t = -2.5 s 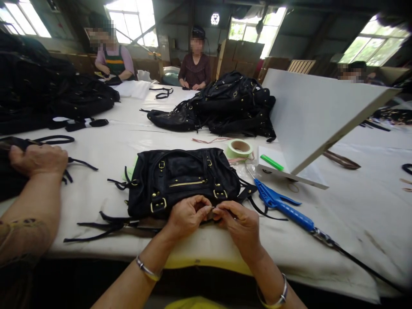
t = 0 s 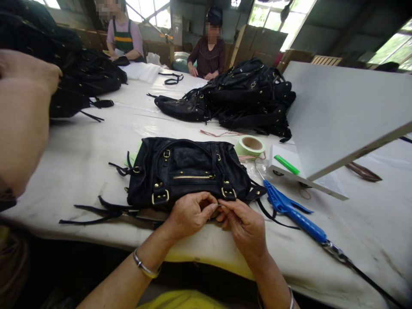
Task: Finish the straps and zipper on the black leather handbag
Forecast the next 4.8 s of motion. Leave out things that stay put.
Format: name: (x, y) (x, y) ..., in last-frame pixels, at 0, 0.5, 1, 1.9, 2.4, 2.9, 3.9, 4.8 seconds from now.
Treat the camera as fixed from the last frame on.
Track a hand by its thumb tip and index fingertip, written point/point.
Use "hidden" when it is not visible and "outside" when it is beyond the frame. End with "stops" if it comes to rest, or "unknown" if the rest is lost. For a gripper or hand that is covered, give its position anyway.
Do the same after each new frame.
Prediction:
left hand: (214, 205)/(216, 208) (214, 205)/(216, 208) (214, 205)/(216, 209) (210, 207)/(213, 212) (210, 209)/(212, 213) (211, 208)/(213, 212) (205, 214)/(220, 206) (182, 161)/(183, 168)
right hand: (225, 207)/(217, 202) (225, 207)/(217, 202) (223, 207)/(220, 205) (220, 208)/(217, 209) (219, 208)/(217, 209) (220, 208)/(217, 209) (222, 208)/(219, 211) (225, 202)/(213, 195)

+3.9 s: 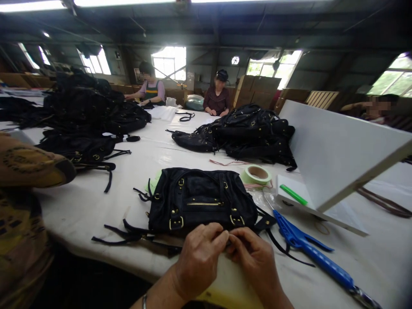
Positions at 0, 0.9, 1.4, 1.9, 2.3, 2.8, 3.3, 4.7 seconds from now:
black leather handbag with gold buckles: (202, 203) (204, 206) (204, 206) (207, 207) (209, 207) (206, 207) (208, 210) (204, 211)
left hand: (216, 240)/(228, 233) (196, 189)/(196, 195) (197, 187)/(197, 191) (198, 190)/(197, 193) (205, 211)/(203, 210) (134, 227)/(142, 228) (125, 253)/(127, 258) (132, 233)/(135, 238)
right hand: (231, 235)/(228, 239) (233, 230)/(223, 222) unknown

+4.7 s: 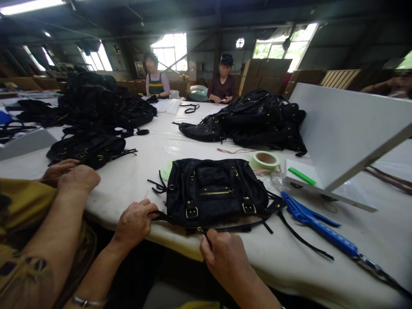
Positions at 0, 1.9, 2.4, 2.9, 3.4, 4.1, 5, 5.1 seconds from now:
right hand: (207, 236)/(210, 248) (289, 222)/(289, 225) (305, 218)/(295, 230) (310, 203)/(301, 218) (309, 196)/(300, 210) (300, 197)/(293, 206) (237, 237)/(234, 247) (238, 239)/(233, 248)

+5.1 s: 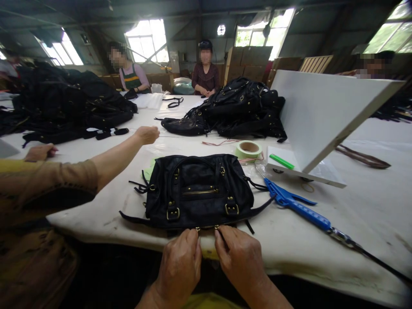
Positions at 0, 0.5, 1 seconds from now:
left hand: (193, 241)/(201, 235) (202, 244)/(209, 246) (202, 246)/(208, 247)
right hand: (221, 231)/(218, 241) (215, 238)/(212, 249) (215, 241)/(212, 251)

